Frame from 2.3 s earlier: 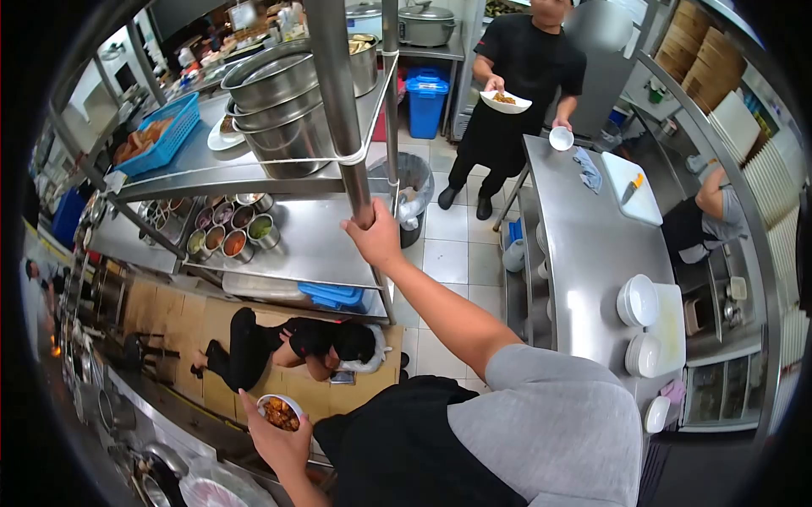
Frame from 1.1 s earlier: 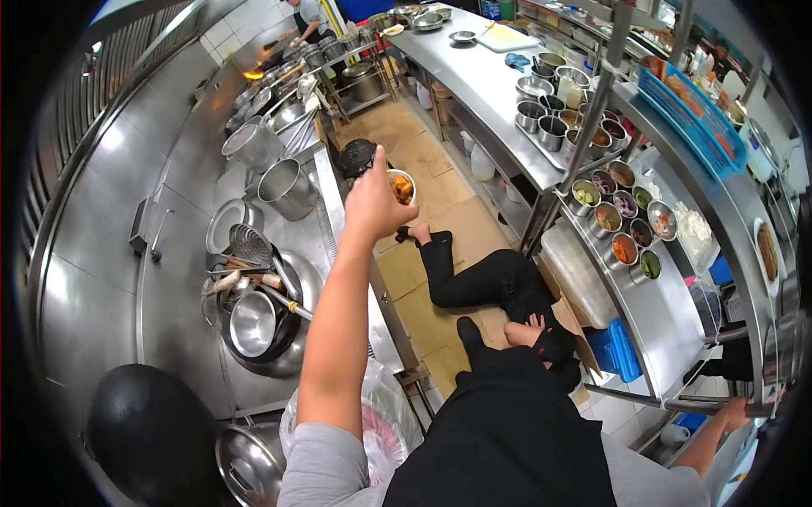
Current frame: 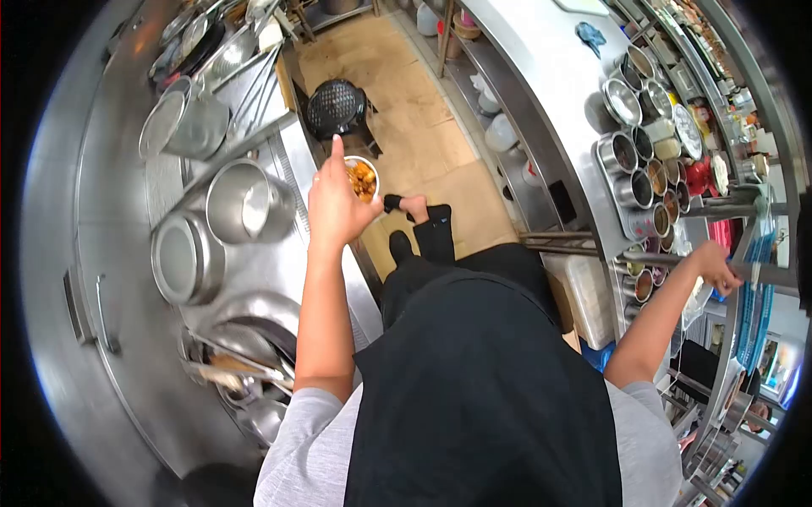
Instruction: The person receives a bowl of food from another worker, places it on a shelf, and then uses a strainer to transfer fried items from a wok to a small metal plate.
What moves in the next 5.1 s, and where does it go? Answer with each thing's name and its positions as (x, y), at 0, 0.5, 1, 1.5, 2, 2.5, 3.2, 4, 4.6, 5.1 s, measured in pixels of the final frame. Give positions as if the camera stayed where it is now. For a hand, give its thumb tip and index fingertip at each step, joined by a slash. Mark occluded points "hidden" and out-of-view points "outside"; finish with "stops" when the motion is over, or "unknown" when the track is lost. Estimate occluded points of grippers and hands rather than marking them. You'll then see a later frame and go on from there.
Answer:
small round white bowl of fried food: (360, 179) (385, 85) outside outside outside outside outside outside stops
left hand: (375, 198)/(334, 139) (385, 91)/(382, 29) outside outside outside outside outside outside outside outside
right hand: (728, 246)/(738, 279) (727, 257)/(735, 287) (692, 121)/(693, 120) outside outside outside outside outside outside outside

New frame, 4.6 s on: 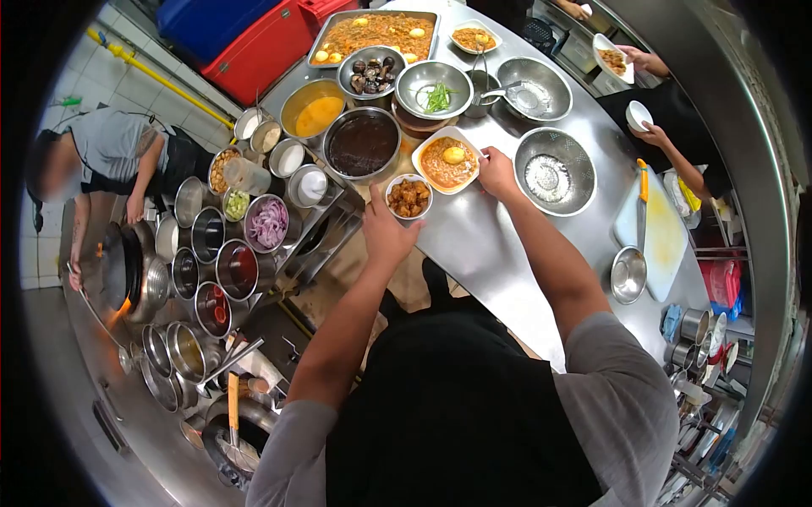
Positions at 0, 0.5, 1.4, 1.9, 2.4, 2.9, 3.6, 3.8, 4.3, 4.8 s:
left hand: (420, 223)/(371, 184) (399, 267)/(358, 242) (352, 327)/(332, 323) (349, 340)/(343, 342) (339, 332)/(339, 329) (334, 340)/(330, 339) (327, 338)/(325, 337) (320, 338)/(318, 339) (330, 345)/(324, 346) (348, 345)/(339, 343)
right hand: (480, 159)/(480, 158) (501, 157)/(517, 141) (446, 231)/(423, 213) (452, 256)/(432, 230) (448, 235)/(439, 208) (461, 193)/(453, 178) (589, 106)/(572, 111) (603, 111)/(593, 111) (604, 149)/(599, 150) (428, 229)/(421, 221)

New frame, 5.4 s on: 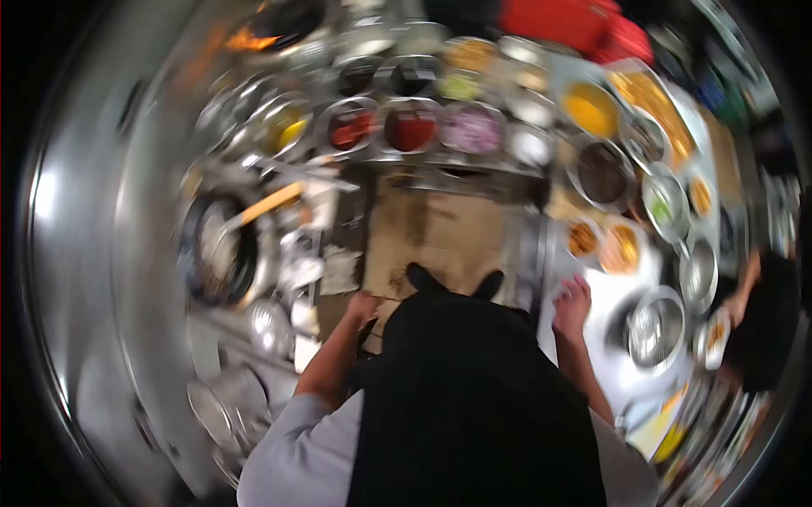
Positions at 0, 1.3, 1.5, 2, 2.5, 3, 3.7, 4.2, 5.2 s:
wire mesh strainer with wooden handle: (221, 243) (183, 230) (187, 231) (198, 257) (185, 240) (191, 275) (179, 234) (200, 239) (178, 165)
left hand: (378, 305)/(376, 298) (312, 334)/(316, 337) (356, 330)/(360, 335) (466, 342)/(468, 345) (453, 351)/(453, 354) (450, 363)/(450, 367) (459, 358)/(459, 362) (453, 357)/(454, 362) (439, 355)/(437, 361)
right hand: (570, 283)/(574, 274) (242, 204)/(221, 199) (229, 212)/(223, 210) (226, 232)/(229, 238) (234, 229)/(221, 220) (238, 245)/(219, 238) (232, 225)/(214, 212) (223, 225)/(226, 224) (223, 176)/(206, 162)

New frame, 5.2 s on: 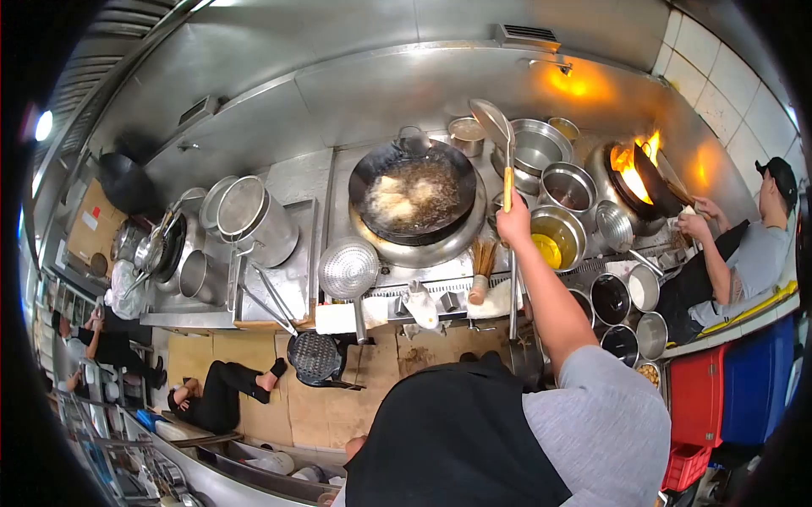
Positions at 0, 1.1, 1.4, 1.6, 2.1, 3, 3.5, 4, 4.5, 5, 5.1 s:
wire mesh strainer with wooden handle: (492, 125) (572, 178) stops
left hand: (375, 440)/(366, 437) (465, 352)/(467, 338) (486, 351)/(493, 332) (493, 354)/(499, 341) (496, 353)/(494, 345) outside unknown
right hand: (504, 207)/(514, 183) (535, 360)/(519, 357) (484, 421)/(484, 419) (460, 447)/(465, 450) (403, 470)/(407, 473) outside outside outside outside outside outside

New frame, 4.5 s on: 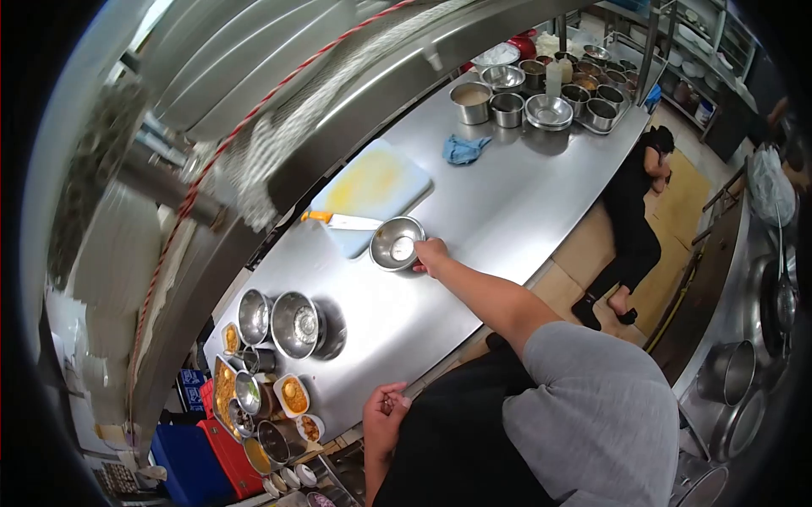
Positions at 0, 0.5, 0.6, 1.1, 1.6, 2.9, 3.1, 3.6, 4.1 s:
small shallow steel bowl: (397, 243) (519, 113) (538, 105) (538, 105) (538, 105) hidden hidden hidden hidden
blue cleaning cloth: (464, 150) (464, 150) (464, 150) (456, 147) (445, 183) (449, 235) stops
left hand: (407, 400)/(402, 385) (439, 354)/(435, 343) (439, 353)/(435, 342) (418, 394)/(411, 387) (411, 444)/(402, 440) (421, 500)/(415, 498) (420, 491)/(417, 490) (503, 457)/(507, 456) (490, 473)/(490, 471)
right hand: (416, 244)/(416, 247) (521, 133)/(520, 137) (517, 131)/(518, 130) (456, 157)/(457, 140) (443, 206)/(436, 199) (321, 398)/(320, 396) (327, 390)/(333, 396) (340, 424)/(346, 429) (329, 442)/(332, 447)

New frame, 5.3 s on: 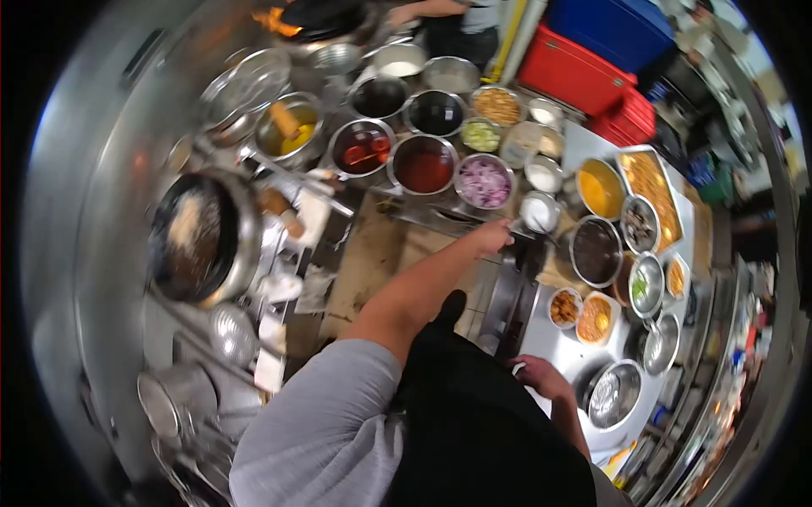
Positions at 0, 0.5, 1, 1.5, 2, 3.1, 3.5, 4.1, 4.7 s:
wire mesh strainer with wooden handle: (258, 81) (258, 81) (258, 81) (190, 123) (170, 202) (167, 232) (167, 222) (190, 238) (195, 237)
left hand: (512, 241)/(511, 223) (353, 328)/(350, 315) (337, 375)/(333, 373) (370, 394)/(370, 392) (384, 379)/(381, 379) (368, 386)/(370, 384) (346, 389)/(348, 385) (338, 382)/(340, 379) (346, 390)/(354, 386)
right hand: (518, 378)/(509, 365) (430, 296)/(424, 293) (298, 128)/(300, 131) (231, 163)/(227, 156) (220, 200)/(211, 193) (229, 235)/(210, 222) (233, 234)/(207, 220) (249, 254)/(220, 251) (318, 275)/(316, 264)

